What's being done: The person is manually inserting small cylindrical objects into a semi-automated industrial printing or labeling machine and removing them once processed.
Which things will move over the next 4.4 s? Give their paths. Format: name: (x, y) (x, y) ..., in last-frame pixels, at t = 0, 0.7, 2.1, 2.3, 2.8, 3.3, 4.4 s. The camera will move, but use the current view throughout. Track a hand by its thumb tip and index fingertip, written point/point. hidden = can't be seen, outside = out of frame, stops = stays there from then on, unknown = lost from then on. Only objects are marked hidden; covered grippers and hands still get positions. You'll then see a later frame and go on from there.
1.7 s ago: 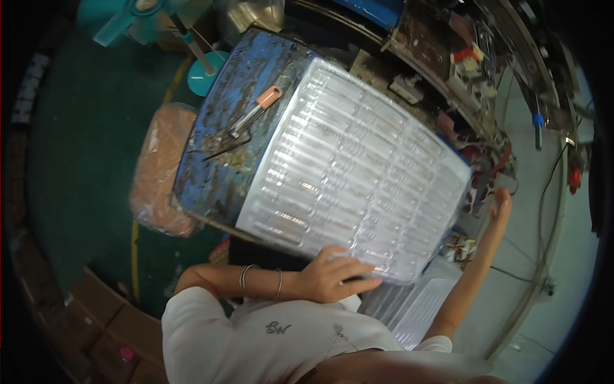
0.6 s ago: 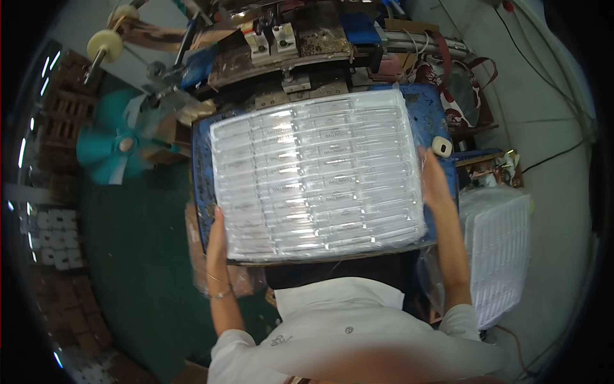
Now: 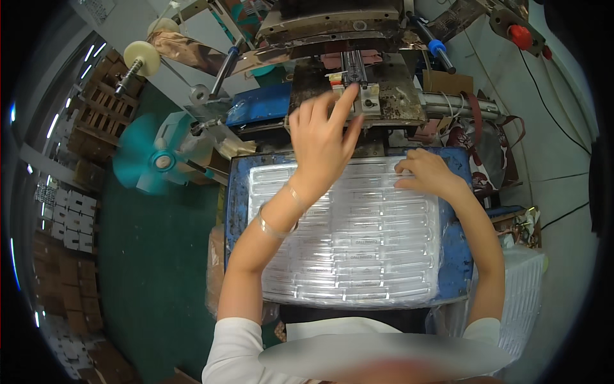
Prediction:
clear plastic tube: (353, 69) (419, 160) hidden hidden hidden hidden hidden
clear plastic tube: (408, 170) (451, 186) (344, 64) (348, 62) (344, 62) (346, 62) hidden
left hand: (359, 119)/(354, 94) (405, 169)/(410, 159) (405, 203)/(410, 188) (404, 204)/(412, 189) (410, 203)/(410, 191) (411, 204)/(408, 193) (413, 194)/(408, 174)
right hand: (400, 188)/(402, 173) (471, 185)/(456, 179) (361, 53)/(366, 51) (373, 52)/(373, 48) (368, 50)/(369, 46) (368, 49)/(372, 42) (455, 165)/(446, 161)

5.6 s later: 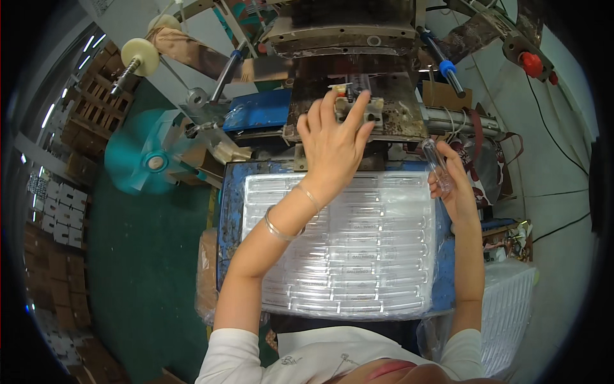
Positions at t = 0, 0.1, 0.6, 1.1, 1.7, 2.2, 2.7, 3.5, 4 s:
clear plastic tube: (364, 84) (358, 76) (406, 251) (406, 246) (406, 246) hidden hidden hidden hidden
clear plastic tube: (437, 165) (442, 159) (397, 83) (363, 84) (363, 85) hidden hidden (363, 89) (388, 83)
clear plastic tube: hidden hidden hidden hidden hidden hidden hidden (422, 158) (441, 118)
left hand: (367, 127)/(366, 98) (375, 109)/(370, 84) (398, 265)/(411, 253) (394, 266)/(410, 250) (396, 267)/(407, 249) (392, 235)/(401, 216) (395, 205)/(401, 193) (392, 182)/(389, 157) (389, 114)/(399, 103)
right hand: (451, 160)/(436, 146) (457, 155)/(442, 140) (407, 71)/(402, 71) (367, 68)/(374, 73) (368, 70)/(371, 67) (486, 149)/(469, 146) (474, 184)/(462, 183) (421, 165)/(412, 154) (453, 106)/(443, 99)

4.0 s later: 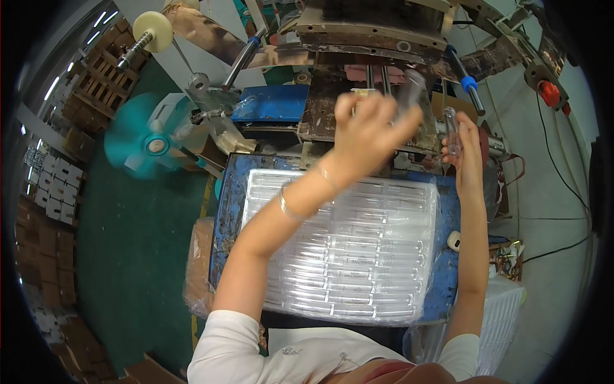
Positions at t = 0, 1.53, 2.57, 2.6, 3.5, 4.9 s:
clear plastic tube: (409, 94) (394, 292) hidden hidden hidden hidden
clear plastic tube: (452, 132) (393, 83) hidden hidden hidden (376, 82)
clear plastic tube: hidden hidden hidden hidden (404, 236) (445, 140)
left hand: (404, 124)/(415, 115) (385, 309)/(398, 297) (403, 247)/(411, 232) (404, 237)/(411, 223) (393, 247)/(399, 238) (394, 110)/(390, 92)
right hand: (465, 123)/(455, 114) (394, 66)/(397, 67) (474, 153)/(469, 147) (477, 161)/(471, 155) (461, 200)/(456, 189) (454, 133)/(445, 131)

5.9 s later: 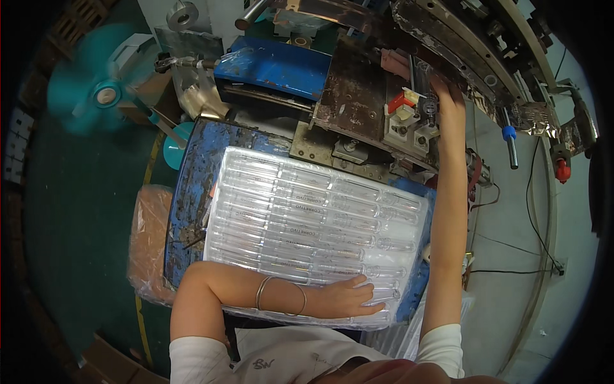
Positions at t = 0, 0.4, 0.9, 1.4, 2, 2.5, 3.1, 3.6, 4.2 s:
clear plastic tube: (426, 91) (427, 86) (430, 87) (431, 86) hidden hidden hidden (437, 101) (381, 305)
clear plastic tube: hidden hidden hidden hidden hidden hidden (412, 210) (458, 177) (435, 107)
left hand: (360, 306)/(383, 304) (360, 306)/(385, 300) (363, 306)/(385, 299) (364, 305)/(384, 300) (362, 304)/(386, 298) (386, 252)/(403, 240) (401, 242)/(404, 221) (439, 164)/(453, 135) (365, 310)/(382, 306)
right hand: (435, 75)/(428, 77) (441, 76)/(434, 72) (444, 82)/(436, 73) (446, 80)/(437, 73) (475, 162)/(478, 148) (476, 233)/(480, 220) (443, 220)/(427, 206) (472, 179)/(463, 162) (444, 97)/(442, 104)

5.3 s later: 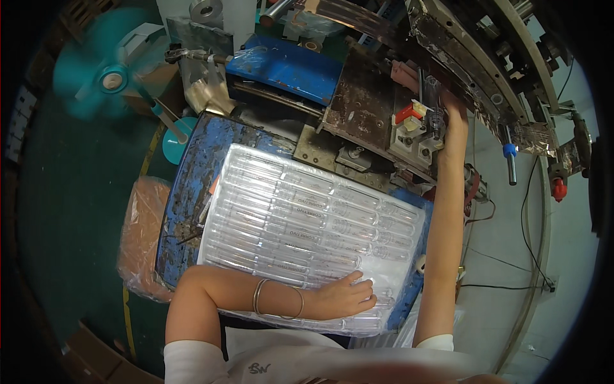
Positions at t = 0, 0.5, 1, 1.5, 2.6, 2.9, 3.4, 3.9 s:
clear plastic tube: hidden hidden hidden hidden hidden hidden (373, 285) (409, 251)
right hand: (448, 94)/(441, 87) (447, 94)/(441, 87) (449, 95)/(439, 89) (448, 93)/(436, 88) (466, 130)/(458, 120) (488, 210)/(482, 197) (457, 254)/(456, 239) (426, 263)/(427, 245)

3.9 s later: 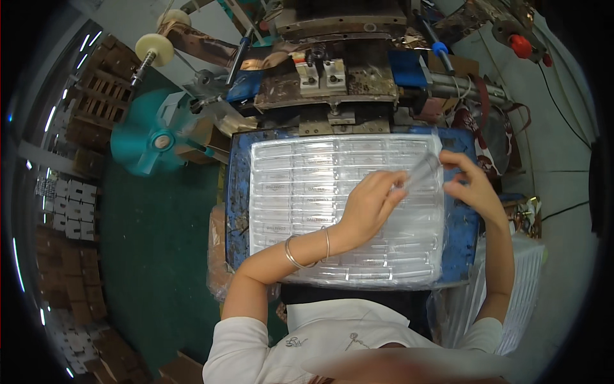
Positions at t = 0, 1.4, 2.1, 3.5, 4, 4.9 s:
clear plastic tube: (420, 173) (358, 46) (363, 40) hidden hidden (361, 40)
clear plastic tube: hidden hidden hidden hidden (412, 245) (426, 135)
left hand: (406, 202)/(408, 182) (400, 246)/(416, 238) (401, 249)/(420, 240) (402, 233)/(413, 220) (400, 250)/(411, 231) (402, 160)/(402, 142)
right hand: (446, 180)/(441, 162) (362, 29)/(371, 32) (368, 25)/(373, 22) (500, 132)/(495, 120) (484, 180)/(484, 163) (427, 149)/(419, 134)

